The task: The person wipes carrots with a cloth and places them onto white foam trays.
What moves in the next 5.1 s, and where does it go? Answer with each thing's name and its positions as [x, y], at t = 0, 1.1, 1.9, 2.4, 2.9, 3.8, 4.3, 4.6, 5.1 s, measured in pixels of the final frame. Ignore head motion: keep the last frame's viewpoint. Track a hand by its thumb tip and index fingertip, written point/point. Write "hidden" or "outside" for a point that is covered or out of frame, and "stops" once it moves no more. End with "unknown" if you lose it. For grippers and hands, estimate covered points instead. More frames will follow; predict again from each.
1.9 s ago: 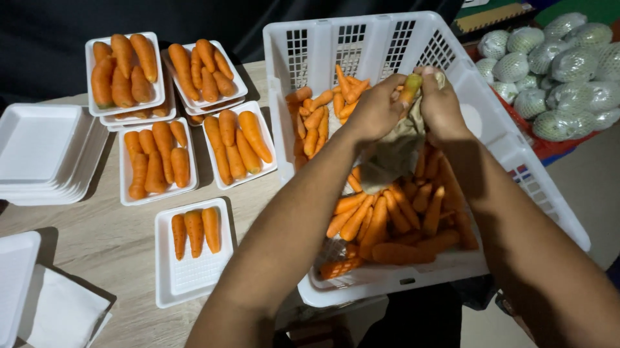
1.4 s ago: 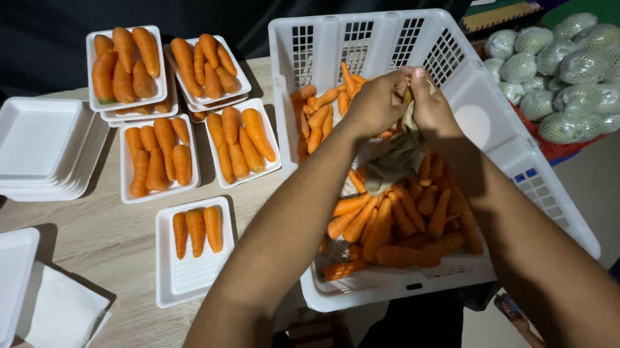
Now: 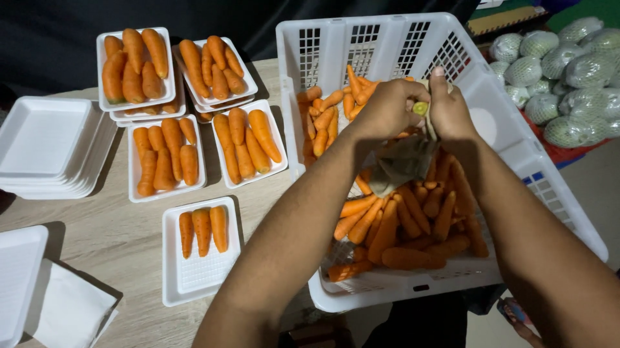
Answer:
beige cloth: [405, 157] [409, 153] [409, 150] [416, 148] [420, 144] [409, 151] stops
short carrot with green top: [418, 109] [428, 108] [430, 110] [440, 109] [435, 104] [429, 108] [423, 103] [427, 115] [412, 102]
left hand: [421, 119]/[432, 107] [442, 110]/[416, 126] [447, 98]/[428, 124] [440, 120]/[444, 102] [433, 106]/[438, 84] [427, 112]/[439, 108] [429, 119]/[417, 104] [435, 119]/[436, 108] [416, 106]/[418, 97]
right hand: [439, 66]/[422, 97] [459, 57]/[443, 84] [474, 55]/[460, 83] [501, 56]/[468, 75] [484, 66]/[453, 81] [449, 68]/[429, 94] [454, 59]/[424, 82] [444, 72]/[433, 94] [436, 63]/[417, 90]

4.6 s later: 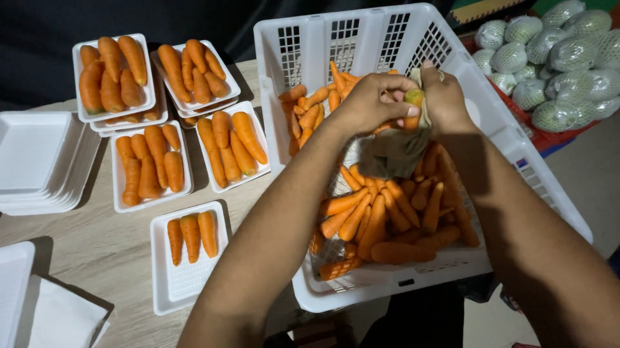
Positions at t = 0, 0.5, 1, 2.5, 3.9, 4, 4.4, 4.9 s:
beige cloth: [397, 149] [396, 146] [399, 145] [401, 151] [412, 150] [412, 150] [409, 152] [403, 151]
short carrot with green top: [412, 107] [396, 95] [412, 100] [357, 63] [169, 274] stops
left hand: [419, 111]/[420, 100] [400, 99]/[402, 90] [415, 109]/[423, 93] [352, 38]/[359, 38] [172, 294]/[158, 284] [178, 295]/[163, 287] [189, 292]/[169, 288] [233, 216]/[224, 216]
right hand: [427, 63]/[417, 86] [417, 55]/[400, 83] [415, 63]/[405, 92] [405, 71]/[394, 98] [413, 78]/[405, 102] [413, 78]/[405, 103] [410, 79]/[406, 107] [403, 84]/[398, 106]

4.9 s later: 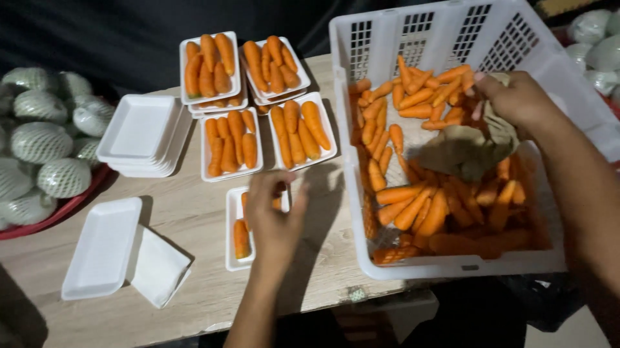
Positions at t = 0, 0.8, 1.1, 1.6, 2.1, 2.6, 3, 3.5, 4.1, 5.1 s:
beige cloth: [470, 145] [476, 142] [479, 141] [466, 143] [456, 142] [462, 148] [478, 147] [457, 152] [474, 132] [465, 137]
tapered carrot: hidden hidden hidden [464, 111] [436, 77] [475, 86] [514, 95] [503, 87] [491, 78] [480, 80]
left hand: [304, 186]/[297, 184] [477, 179]/[479, 152] [449, 173]/[450, 157] [477, 86]/[459, 94] [440, 53]/[437, 65] [471, 66]/[478, 74] [503, 73]/[518, 96] [460, 64]/[469, 75] [485, 62]/[481, 90] [481, 65]/[487, 72]
right hand: [476, 75]/[468, 98] [465, 75]/[460, 98] [470, 73]/[461, 95] [498, 53]/[475, 70] [458, 68]/[455, 44] [493, 54]/[486, 38] [569, 48]/[519, 61] [472, 60]/[471, 39] [557, 41]/[522, 51] [534, 38]/[502, 43]

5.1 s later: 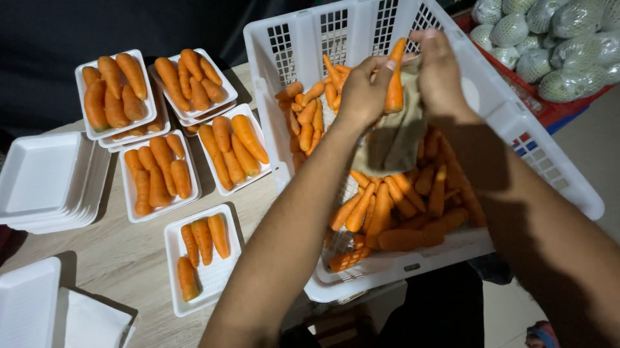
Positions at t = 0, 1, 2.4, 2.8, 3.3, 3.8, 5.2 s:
beige cloth: [393, 133] [392, 137] [389, 147] [398, 140] [392, 136] [396, 139] [388, 153]
tapered carrot: [395, 77] [412, 83] hidden [422, 79] [402, 60] [418, 75] [375, 72]
left hand: [393, 63]/[401, 68] [409, 91]/[421, 73] [392, 74]/[396, 92] [418, 78]/[407, 109] [406, 61]/[405, 75] [416, 72]/[404, 106] [385, 58]/[376, 81]
right hand: [434, 32]/[409, 38] [424, 35]/[396, 51] [402, 45]/[389, 40] [445, 33]/[410, 55] [438, 29]/[404, 36] [429, 41]/[403, 53] [392, 46]/[383, 73]

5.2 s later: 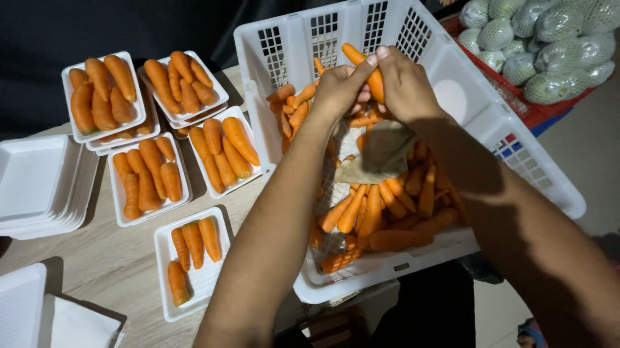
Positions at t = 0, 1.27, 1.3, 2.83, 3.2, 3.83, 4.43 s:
beige cloth: [380, 153] [382, 150] [382, 150] [412, 139] [412, 139] [411, 140] [405, 148]
tapered carrot: [366, 72] [375, 68] [375, 67] [170, 247] [196, 275] [194, 267] [196, 267]
left hand: [376, 59]/[367, 81] [390, 104]/[391, 100] [392, 105]/[395, 96] [179, 263]/[173, 243] [205, 294]/[193, 282] [198, 285]/[185, 270] [202, 282]/[188, 258]
right hand: [383, 46]/[374, 73] [373, 65]/[395, 32] [376, 65]/[395, 34] [428, 57]/[421, 54] unknown

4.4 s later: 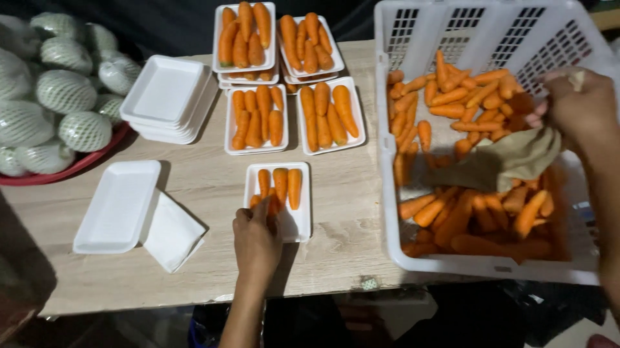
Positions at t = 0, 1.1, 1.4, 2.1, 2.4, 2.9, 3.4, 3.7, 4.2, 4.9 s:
beige cloth: [506, 160] [496, 158] [548, 69] [534, 78] [533, 79] [530, 84] [536, 50] [538, 61] [539, 93] [539, 77]
slender carrot: hidden hidden hidden hidden hidden [460, 108] [495, 87] [538, 73] [555, 84] [526, 79]
left hand: [274, 219]/[269, 194] [482, 99]/[475, 75] [462, 140]/[462, 140] [495, 154]/[484, 140] [507, 155]/[493, 142] [474, 92]/[473, 69] [516, 58]/[521, 46] [524, 103]/[536, 57] [547, 117]/[571, 63] [521, 105]/[542, 55]
right hand: [556, 75]/[538, 82] [470, 125]/[465, 126] [581, 65]/[590, 66] [577, 54]/[586, 63] [579, 52]/[588, 62] [575, 55]/[584, 63] [520, 54]/[547, 36] [542, 48]/[583, 22] outside/[597, 52] [569, 37]/[566, 21]

